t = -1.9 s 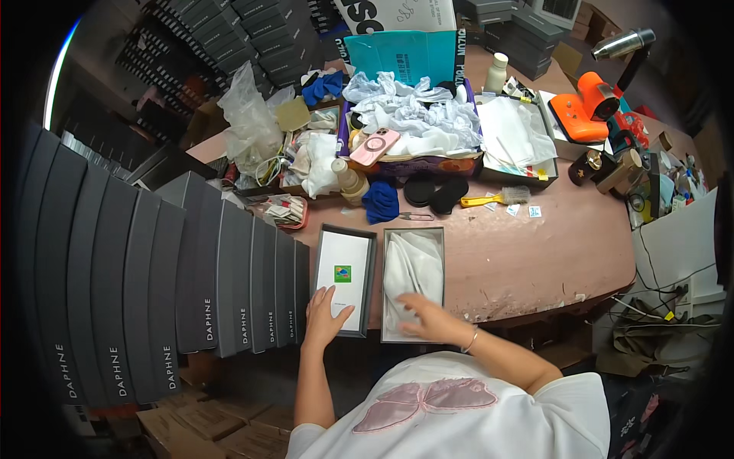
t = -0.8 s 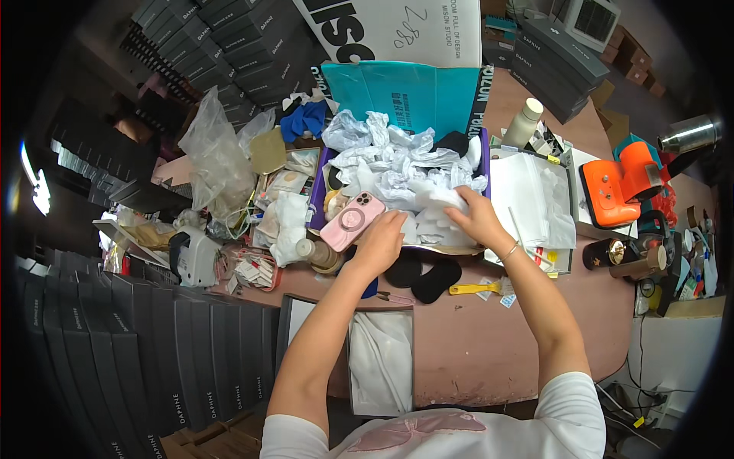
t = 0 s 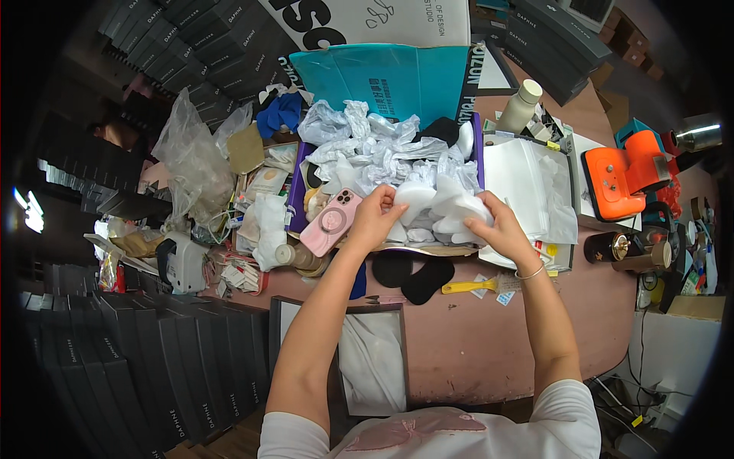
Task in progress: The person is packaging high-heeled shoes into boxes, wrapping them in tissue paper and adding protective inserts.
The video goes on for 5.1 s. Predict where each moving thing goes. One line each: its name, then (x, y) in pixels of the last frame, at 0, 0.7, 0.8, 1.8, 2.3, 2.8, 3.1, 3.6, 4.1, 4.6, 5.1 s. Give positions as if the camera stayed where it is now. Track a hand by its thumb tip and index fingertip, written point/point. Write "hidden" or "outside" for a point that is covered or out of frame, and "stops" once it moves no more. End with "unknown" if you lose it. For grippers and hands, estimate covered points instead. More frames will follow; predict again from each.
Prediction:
bunch of white foam inserts: (460, 209) (437, 202) (438, 201) (446, 226) (434, 190) (445, 226) (439, 231) (430, 234) hidden hidden hidden
left hand: (405, 206)/(397, 200) (384, 239)/(383, 210) (384, 236)/(382, 207) (417, 245)/(418, 233) (438, 245)/(440, 239) (432, 235)/(433, 227) (427, 227)/(432, 224) (434, 238)/(427, 229) (430, 233)/(423, 224) (385, 254)/(378, 245) (390, 251)/(384, 242)
right hand: (467, 222)/(470, 207) (445, 216)/(445, 183) (444, 216)/(445, 185) (453, 226)/(442, 205) (444, 200)/(439, 174) (460, 238)/(442, 216) (453, 234)/(436, 221) (442, 234)/(439, 220) (434, 239)/(437, 228) (463, 232)/(476, 197) (463, 221)/(468, 189)

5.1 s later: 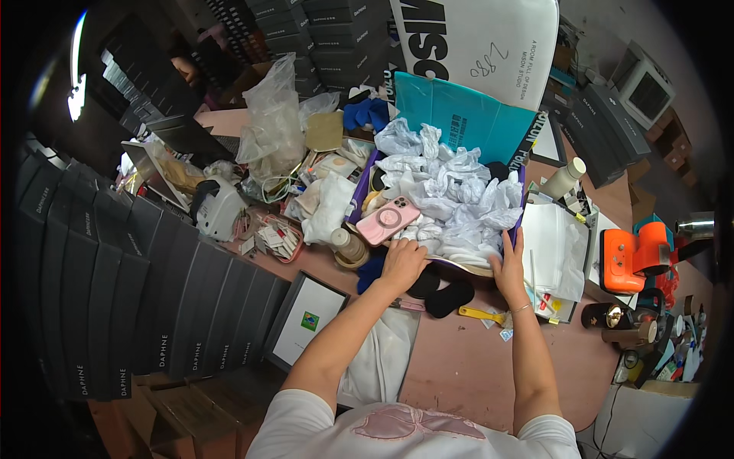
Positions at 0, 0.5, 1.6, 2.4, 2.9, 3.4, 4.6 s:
white slingback high-heeled shoe: hidden hidden hidden hidden (360, 381) (397, 375) (338, 372)
white shoe dust bag: (381, 356) (381, 356) (362, 383) (349, 360) (359, 365) (317, 301) (291, 285)
crumpled tissue paper wad: hidden hidden hidden hidden hidden (390, 378) (349, 384)
left hand: (428, 262)/(425, 252) (355, 382)/(352, 366) (323, 366)/(354, 353) (327, 348)/(339, 339) (302, 365)/(329, 349) (226, 297)/(228, 284) (324, 402)/(334, 377)
right hand: (493, 257)/(505, 232) (432, 357)/(437, 339) (374, 372)/(368, 371) (387, 401)/(388, 395) (365, 405)/(383, 376) (396, 387)/(406, 375) (350, 389)/(352, 374)

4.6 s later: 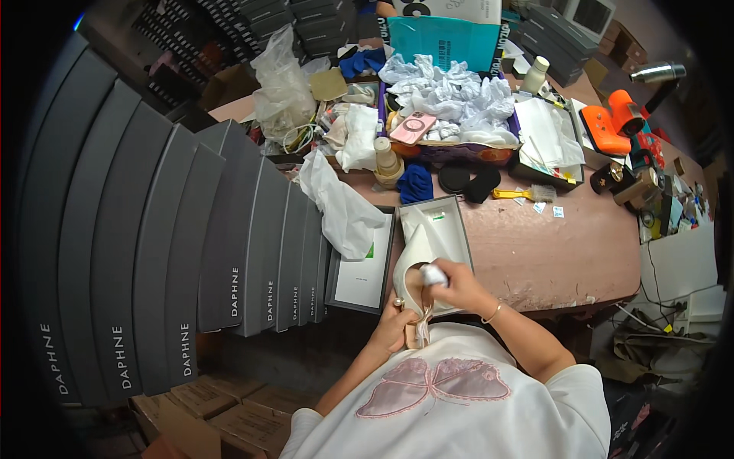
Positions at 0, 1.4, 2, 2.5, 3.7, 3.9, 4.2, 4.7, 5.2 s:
white slingback high-heeled shoe: (415, 275) (404, 285) (416, 274) (404, 290) (415, 290) (420, 273) (426, 276) (417, 267) (388, 274)
crumpled tissue paper wad: (434, 275) (435, 227) (435, 227) (431, 214) (411, 273) (419, 264) (418, 262) (416, 258) (407, 264)
left hand: (413, 313)/(412, 285) (383, 253)/(399, 252) (397, 243)/(414, 246) (405, 285)/(396, 268) (414, 298)/(410, 269) (419, 297)/(412, 265) (421, 305)/(421, 269) (405, 278)/(419, 269) (386, 267)/(418, 255)
right hand: (437, 280)/(432, 266) (403, 330)/(400, 297) (408, 318)/(409, 282) (435, 228)/(428, 219) (420, 285)/(422, 272) (420, 267)/(426, 248) (423, 273)/(425, 240) (416, 266)/(419, 235) (423, 326)/(420, 310)

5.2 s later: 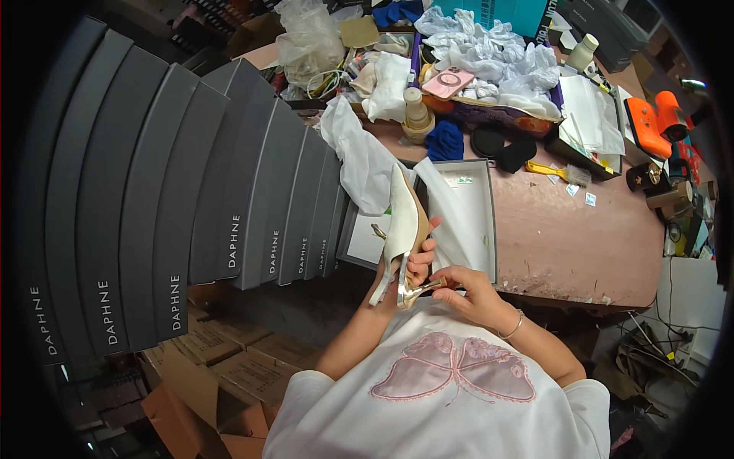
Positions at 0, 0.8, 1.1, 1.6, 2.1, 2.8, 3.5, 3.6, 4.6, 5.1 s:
white slingback high-heeled shoe: (404, 235) (430, 244) (441, 242) (438, 241) (442, 248) (436, 250) (433, 252) (431, 252) (421, 280) (400, 285)
crumpled tissue paper wad: (426, 227) (406, 236) hidden hidden hidden hidden hidden hidden hidden hidden
left hand: (403, 228)/(439, 219) (381, 219)/(414, 205) (387, 242)/(416, 242) (382, 244)/(414, 243) (387, 248)/(418, 251) (374, 249)/(403, 249) (372, 249)/(400, 251) (365, 247)/(391, 248) (415, 263)/(420, 241) (386, 269)/(395, 257)
right hand: (433, 298)/(434, 279) (481, 253)/(465, 270) (498, 233)/(483, 246) (495, 235)/(489, 230) (484, 229)/(484, 228) (489, 234)/(482, 224) (492, 228)/(483, 237) (489, 228)/(480, 237) (460, 165)/(458, 165) (361, 89)/(365, 86)

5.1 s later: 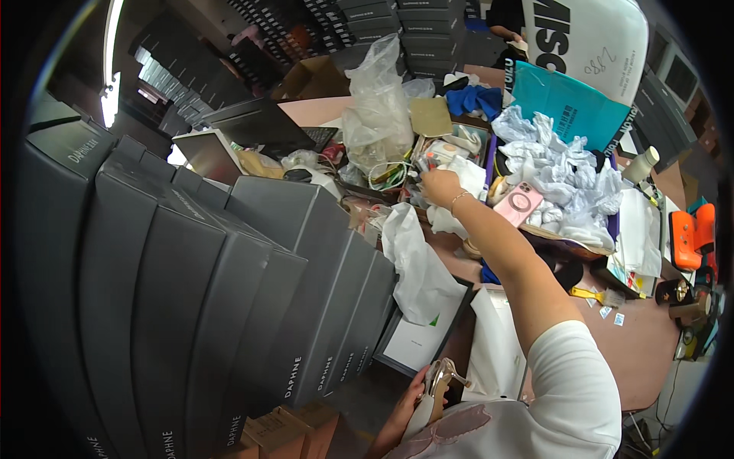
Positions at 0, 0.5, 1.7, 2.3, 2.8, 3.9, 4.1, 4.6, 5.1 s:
white slingback high-heeled shoe: (431, 397) (436, 394) (441, 399) (441, 390) (442, 392) (455, 409) stops
small white wiping cloth: hidden (455, 104) (516, 289) (507, 233) (528, 247) (509, 389) (519, 393) (508, 384) (507, 384)
clear plastic cleaner bottle: (479, 228) (479, 228) (479, 228) (478, 231) (512, 230) (480, 236) stops
left hand: (422, 384)/(430, 368) (429, 382)/(434, 360) (437, 383)/(446, 357) (431, 378)/(441, 355) (434, 379)/(445, 356) (461, 395)/(472, 364) (469, 399)/(480, 365) stops
right hand: (424, 187)/(428, 183) (460, 127)/(471, 130) (507, 257)/(508, 253) (477, 238)/(478, 220) (543, 232)/(555, 224) (495, 413)/(496, 406) (486, 412)/(487, 406) (498, 401)/(502, 395) (490, 405)/(494, 402)

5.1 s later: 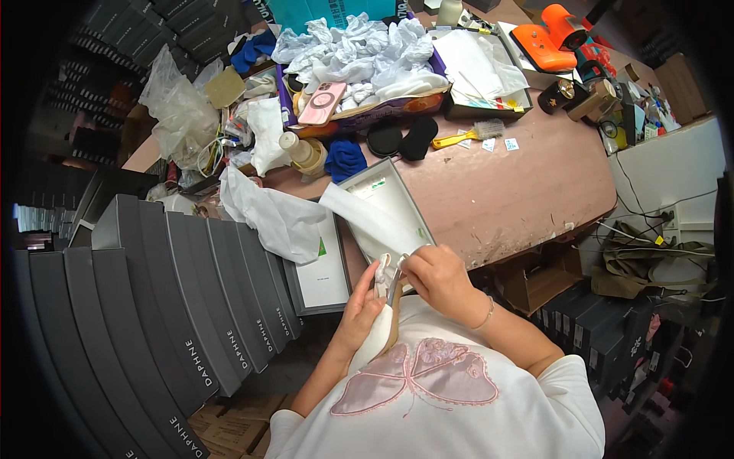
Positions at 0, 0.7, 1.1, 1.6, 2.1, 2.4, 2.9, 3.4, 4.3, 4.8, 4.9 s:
white slingback high-heeled shoe: (384, 314) (382, 312) (377, 321) (377, 325) (377, 325) (376, 326) (376, 328) (371, 314) (348, 320) stops
small white wiping cloth: (406, 260) (425, 246) (445, 260) (439, 255) (432, 256) (433, 257) (425, 259) (402, 251) (389, 265) (409, 271) (373, 291)
left hand: (382, 303)/(377, 264) (373, 305)/(371, 263) (373, 303)/(371, 263) (377, 307)/(371, 266) (376, 305)/(371, 266) (377, 307)/(371, 267) (376, 309)/(369, 267) (363, 310)/(360, 259) (337, 319)/(361, 289) (330, 312)/(358, 281) (333, 310)/(361, 278)
right hand: (407, 291)/(405, 285) (426, 247)/(428, 243) (394, 304)/(392, 298) (394, 300)/(394, 294) (391, 302)/(392, 296) (392, 300)/(393, 293) (390, 307)/(393, 300) (398, 250)/(398, 249) (385, 259)/(385, 255) (393, 260)/(394, 253) (380, 281)/(378, 273)

